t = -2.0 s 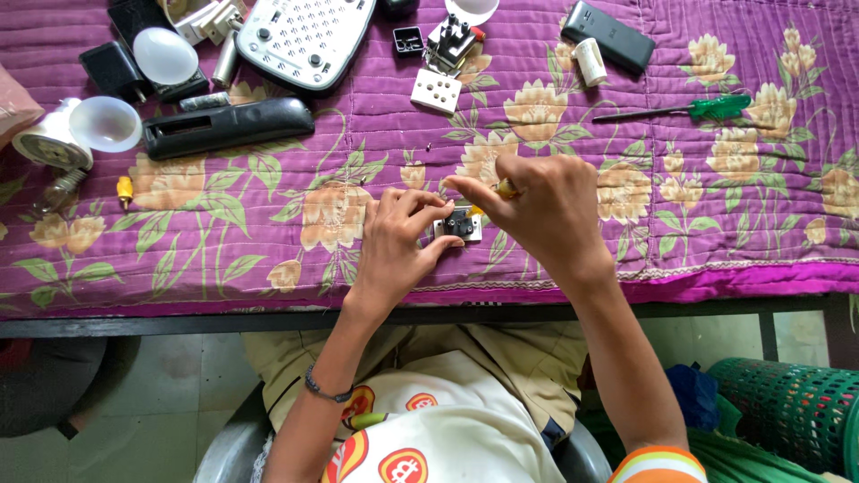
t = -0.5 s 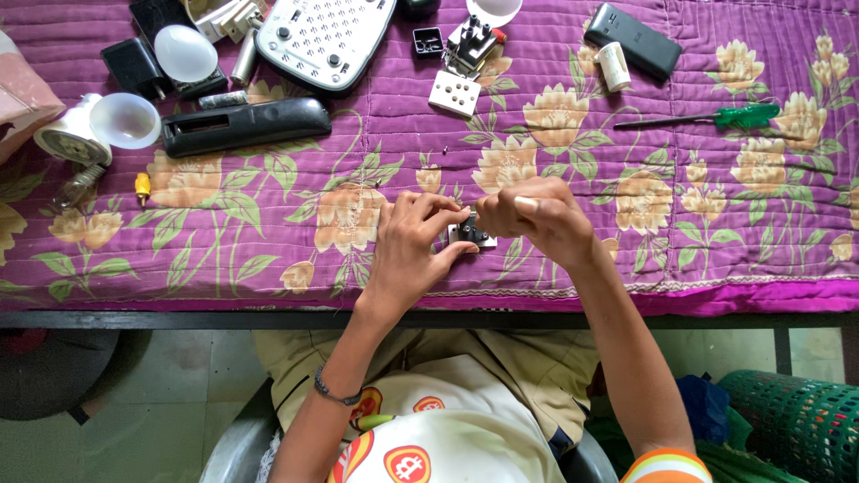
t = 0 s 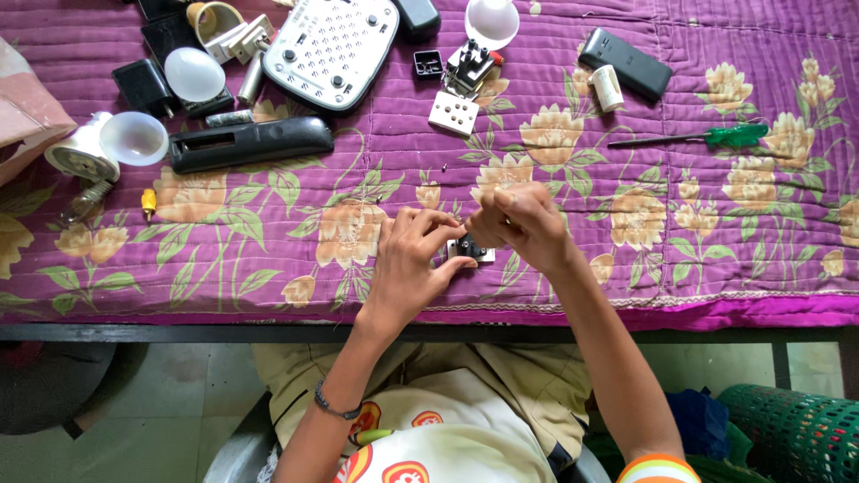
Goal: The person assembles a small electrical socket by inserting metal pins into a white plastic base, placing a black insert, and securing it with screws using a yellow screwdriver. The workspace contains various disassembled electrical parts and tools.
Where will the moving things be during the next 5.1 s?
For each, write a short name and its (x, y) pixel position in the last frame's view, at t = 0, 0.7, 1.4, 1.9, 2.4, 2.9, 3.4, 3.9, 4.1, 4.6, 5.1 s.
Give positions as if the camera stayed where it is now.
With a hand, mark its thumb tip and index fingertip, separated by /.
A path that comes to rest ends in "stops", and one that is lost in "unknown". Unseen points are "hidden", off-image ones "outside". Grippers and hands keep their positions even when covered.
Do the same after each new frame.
right hand: (507, 194)/(523, 233) (512, 189)/(497, 218) (512, 202)/(486, 204) (497, 225)/(473, 227) (503, 233)/(484, 202) (471, 237)/(474, 213) (475, 224)/(516, 214) (480, 245)/(485, 210) (486, 248)/(512, 228) (486, 217)/(514, 203) (473, 199)/(523, 215)

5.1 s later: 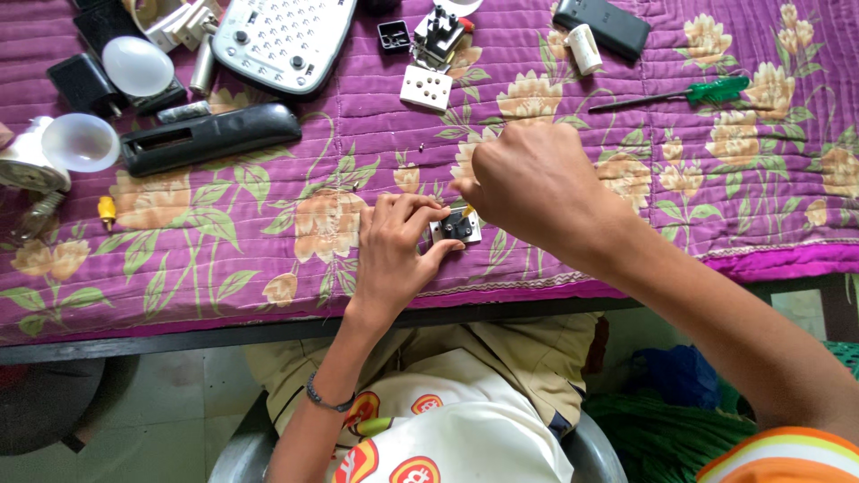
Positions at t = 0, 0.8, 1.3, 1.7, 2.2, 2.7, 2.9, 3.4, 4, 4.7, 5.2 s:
yellow screwdriver: (471, 208) (481, 199) (482, 207) (491, 202) (464, 186) (523, 216) (517, 213) (490, 215) hidden hidden (472, 211)
right hand: (459, 181)/(511, 195) (471, 212)/(491, 203) (468, 222)/(466, 198) (489, 218)/(471, 200) (445, 198)/(460, 202) (495, 216)/(494, 214) (486, 220)/(489, 222) (493, 220)/(491, 212) (486, 202)/(492, 211) (498, 194)/(504, 197) (480, 203)/(515, 214)

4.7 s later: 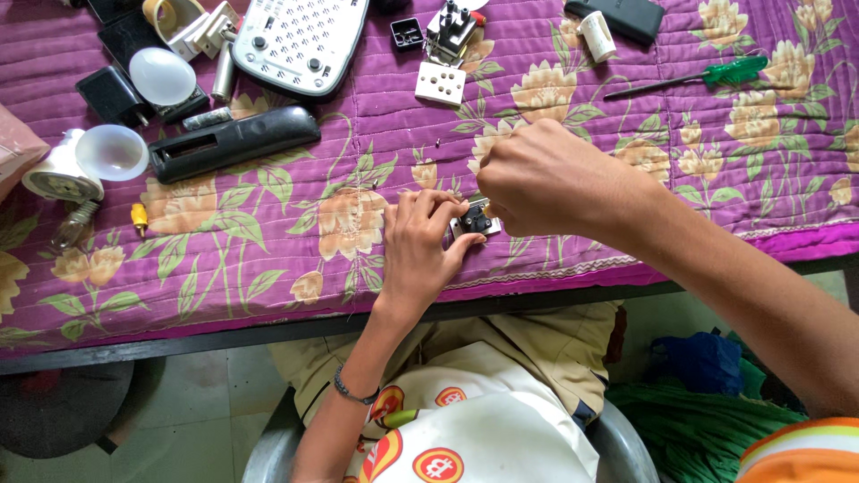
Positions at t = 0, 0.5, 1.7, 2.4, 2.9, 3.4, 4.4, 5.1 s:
yellow screwdriver: hidden (495, 205) (578, 159) stops
tiny metal screw: (438, 141) (438, 141) (472, 147) (486, 156) (518, 183) (505, 208) (545, 172) (537, 183)
left hand: (483, 241)/(464, 210) (482, 244)/(461, 212) (462, 156)/(459, 148) (469, 166)/(470, 153) (464, 151)/(469, 139) (463, 147)/(469, 136) (500, 211)/(500, 205) (500, 207)/(499, 201)
right hand: (522, 187)/(528, 190) (503, 196)/(539, 206) (597, 149)/(602, 134) (480, 169)/(489, 157) (512, 185)/(514, 181) (505, 221)/(502, 210) (541, 185)/(544, 172) (537, 195)/(537, 181)

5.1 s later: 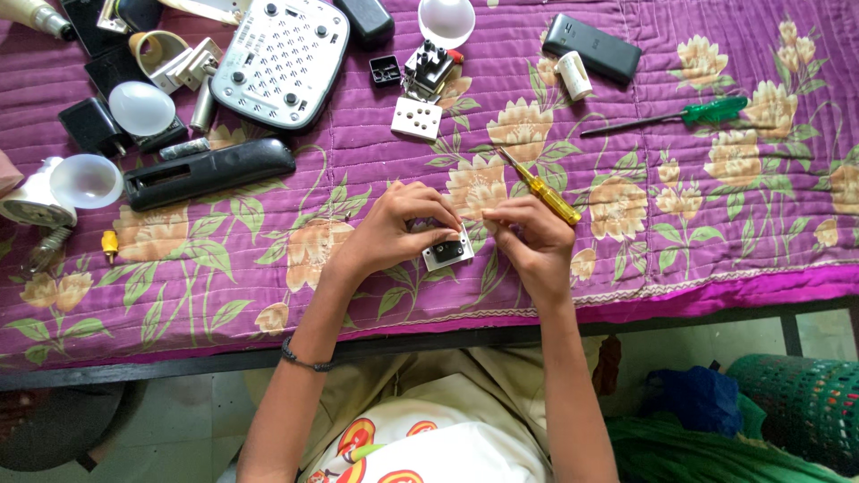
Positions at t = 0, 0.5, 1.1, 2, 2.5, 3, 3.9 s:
tiny metal screw: (483, 216) (458, 247) (454, 248) (454, 249) (457, 249) hidden hidden
right hand: (493, 227)/(490, 213) (467, 253)/(465, 243) (491, 275)/(458, 249) (459, 261)/(458, 247) (464, 259)/(463, 247) (456, 262)/(467, 248) (464, 257)/(464, 246)

